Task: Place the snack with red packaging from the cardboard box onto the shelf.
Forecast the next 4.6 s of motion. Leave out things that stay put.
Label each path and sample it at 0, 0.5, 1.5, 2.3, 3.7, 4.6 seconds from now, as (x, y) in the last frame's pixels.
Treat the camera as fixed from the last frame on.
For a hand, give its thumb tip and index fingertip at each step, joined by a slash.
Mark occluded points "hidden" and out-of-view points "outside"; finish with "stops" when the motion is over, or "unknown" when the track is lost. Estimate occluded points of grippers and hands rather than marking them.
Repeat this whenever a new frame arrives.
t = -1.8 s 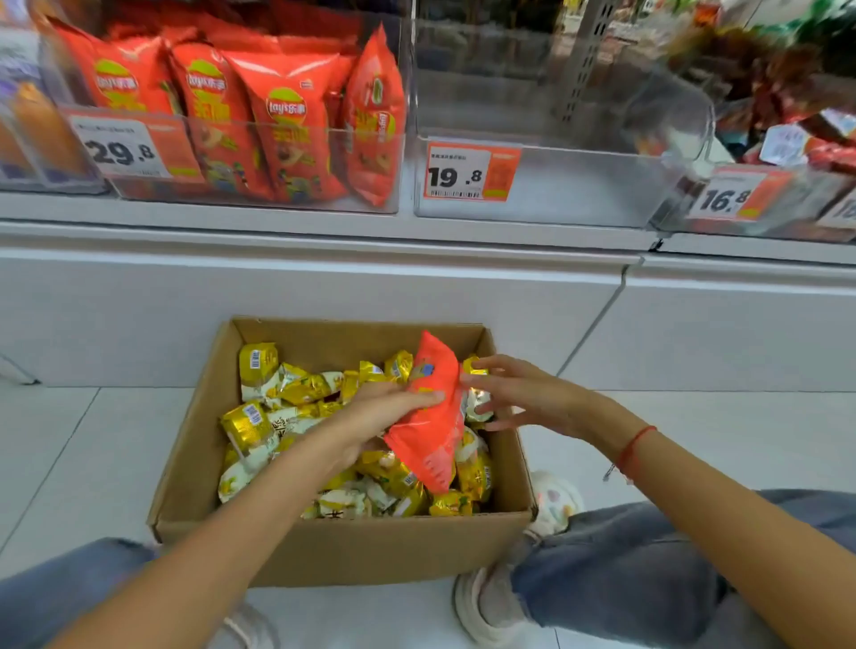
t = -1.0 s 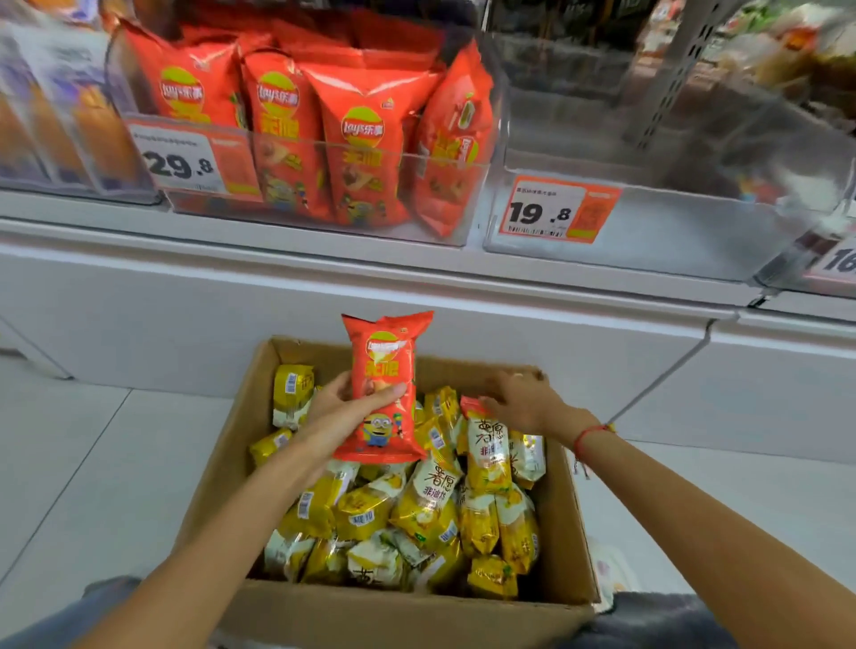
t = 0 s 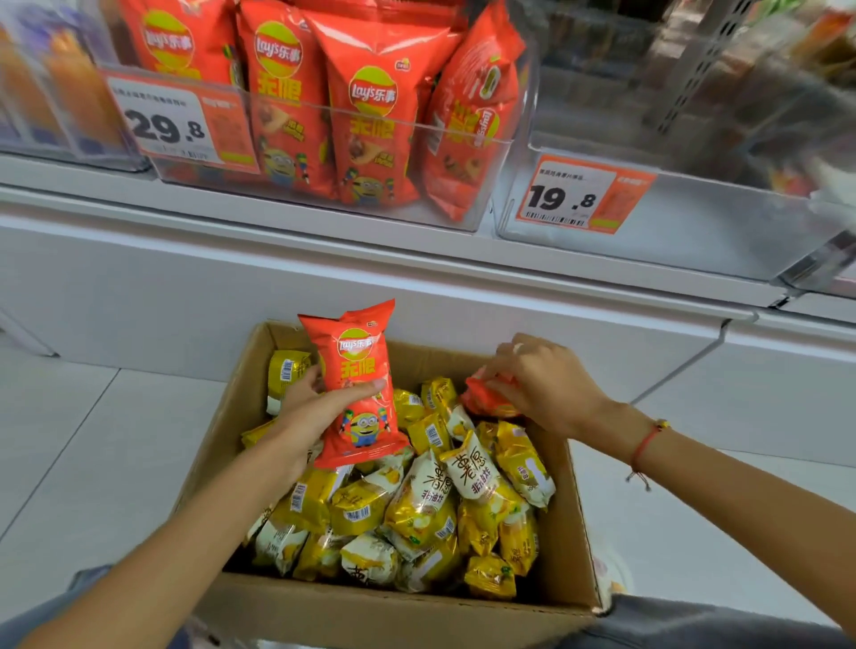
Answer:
red Lay's snack bag: (354, 385) (294, 383) (213, 216) (280, 18) outside outside
red Lay's snack bag: (490, 397) (400, 457) (500, 294) outside outside outside
left hand: (383, 382)/(359, 363) (327, 381)/(298, 358) (263, 222)/(223, 178) outside (222, 70)/outside outside
right hand: (478, 377)/(478, 373) (456, 472)/(437, 479) (521, 270)/(519, 199) (671, 100)/outside (424, 52)/outside outside

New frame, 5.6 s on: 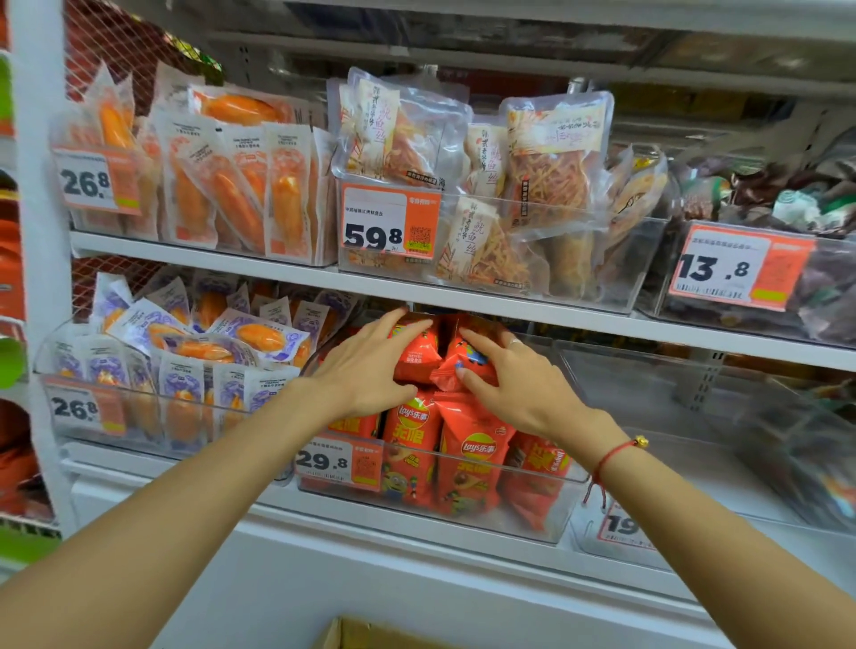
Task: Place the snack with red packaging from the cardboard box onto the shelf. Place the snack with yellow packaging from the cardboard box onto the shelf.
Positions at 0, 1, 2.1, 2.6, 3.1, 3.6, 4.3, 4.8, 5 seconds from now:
red Lay's snack bag: (417, 348) (394, 346) stops
yellow and white snack packet: hidden hidden outside outside outside (736, 443) (582, 386) (613, 395) (613, 395)
yellow and white snack packet: hidden hidden outside outside outside (643, 438) (600, 445) (621, 451) (682, 444)
left hand: (421, 387)/(433, 313) (450, 446)/(482, 416) outside/(445, 623) outside outside (637, 461)/(556, 373) (613, 464)/(566, 393) (626, 463)/(569, 404) (701, 450)/(615, 384)
right hand: (457, 367)/(461, 321) (555, 436)/(546, 407) outside outside outside (689, 423)/(677, 432) (574, 407)/(579, 402) (615, 400)/(605, 394) (671, 416)/(618, 431)

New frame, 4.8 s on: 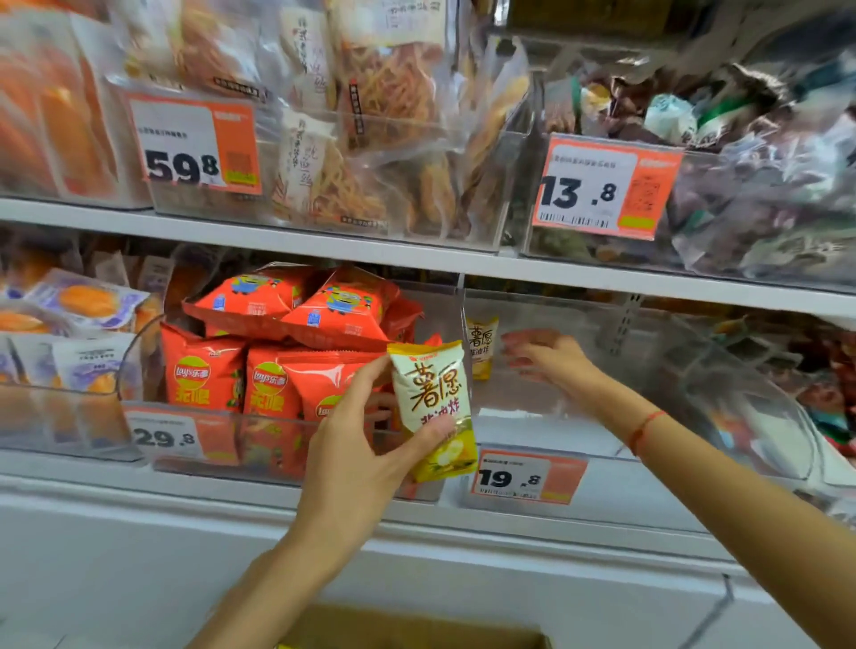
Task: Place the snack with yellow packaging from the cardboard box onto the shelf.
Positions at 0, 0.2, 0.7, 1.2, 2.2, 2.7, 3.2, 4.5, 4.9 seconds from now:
cardboard box: (415, 632) (415, 632) (415, 632) (415, 632) (415, 632) outside outside outside outside
yellow and white snack packet: (433, 409) (510, 393) (525, 363) (479, 363) (478, 352) stops
left hand: (460, 419)/(416, 357) (540, 399)/(473, 331) (484, 416)/(475, 381) (478, 416)/(472, 378) (472, 426)/(478, 397) outside/(231, 627) outside outside outside
right hand: (507, 349)/(501, 343) (523, 363)/(479, 382) (516, 350)/(519, 352) (482, 361)/(486, 352) (528, 395)/(516, 380) outside outside outside outside

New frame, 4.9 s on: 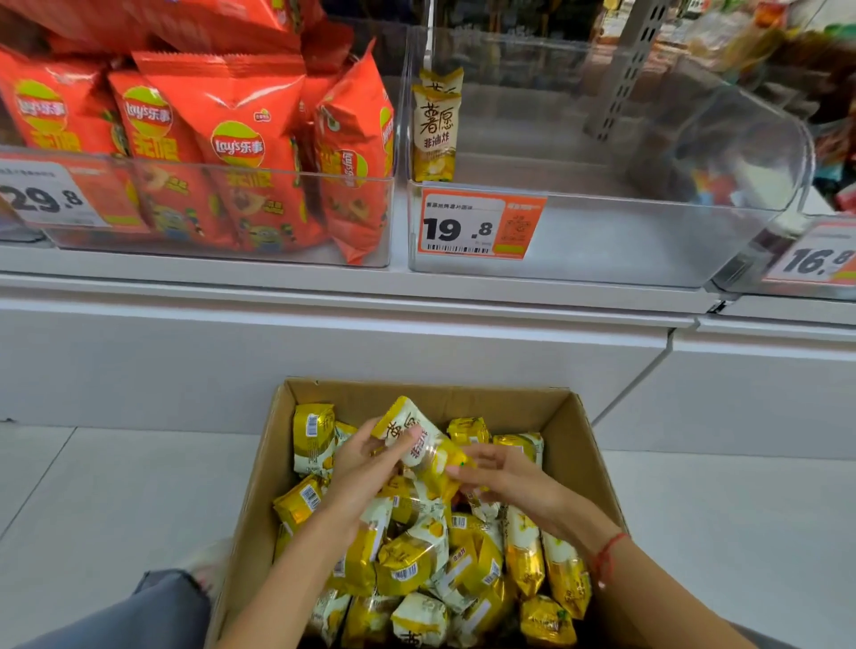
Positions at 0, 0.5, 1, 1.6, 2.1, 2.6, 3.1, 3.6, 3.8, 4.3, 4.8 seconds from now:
yellow and white snack packet: (421, 447) (373, 433) (402, 432) (379, 212) outside (306, 12) (557, 69) (446, 157) (451, 164) (438, 159) (438, 159)
yellow and white snack packet: hidden (473, 471) (482, 449) (516, 257) (462, 150) (439, 152) (440, 105) stops
left hand: (421, 429)/(403, 414) (389, 419)/(379, 416) (410, 414)/(407, 414) (406, 169)/(377, 161) outside outside (584, 83)/(577, 15) (450, 162)/(448, 113) (446, 170)/(473, 124) (460, 108)/(459, 82) (393, 242)/(410, 158)
right hand: (444, 467)/(446, 451) (456, 492)/(495, 465) (499, 440)/(476, 442) (511, 290)/(508, 235) (445, 156)/(472, 108) (429, 171)/(464, 120) (572, 200)/(569, 187) (588, 231)/(584, 198) (588, 231)/(582, 202) (591, 206)/(587, 179) (446, 179)/(445, 96)

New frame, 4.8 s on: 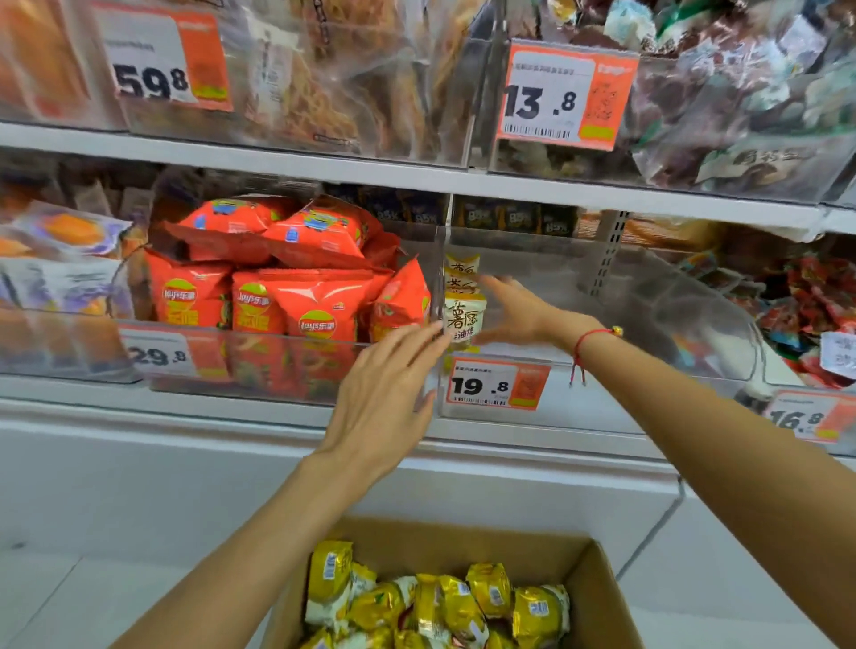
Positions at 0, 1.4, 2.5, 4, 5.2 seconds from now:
yellow and white snack packet: hidden outside (420, 606) (479, 333) (467, 342)
yellow and white snack packet: hidden hidden (498, 607) (565, 325) (501, 285)
left hand: (428, 397)/(444, 335) outside (442, 600)/(431, 590) (502, 331)/(504, 298) (442, 292)/(438, 288)
right hand: (469, 341)/(468, 279) outside (487, 607)/(487, 601) (551, 337)/(576, 313) (492, 295)/(495, 262)

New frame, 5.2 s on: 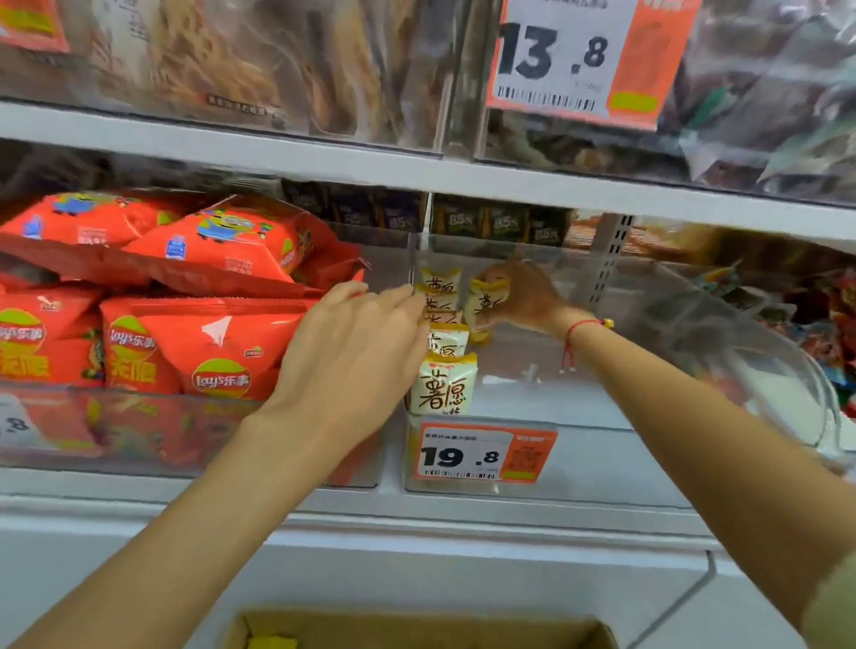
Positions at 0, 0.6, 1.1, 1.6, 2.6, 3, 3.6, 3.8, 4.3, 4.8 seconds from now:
yellow and white snack packet: hidden hidden hidden hidden outside outside (359, 617) (411, 485) (545, 336) (477, 332)
yellow and white snack packet: hidden hidden hidden hidden outside outside (533, 587) (602, 451) (614, 348) (538, 369)
left hand: (409, 325)/(405, 319) (421, 327)/(410, 308) (439, 344)/(438, 318) outside/(356, 627) outside outside (421, 622)/(385, 543) (495, 524)/(435, 394) (572, 340)/(543, 297) (490, 317)/(468, 272)
right hand: (477, 318)/(480, 277) (460, 319)/(477, 306) (515, 347)/(510, 312) outside outside outside outside/(491, 577) (623, 537)/(571, 435) (595, 348)/(633, 310) (535, 372)/(540, 332)

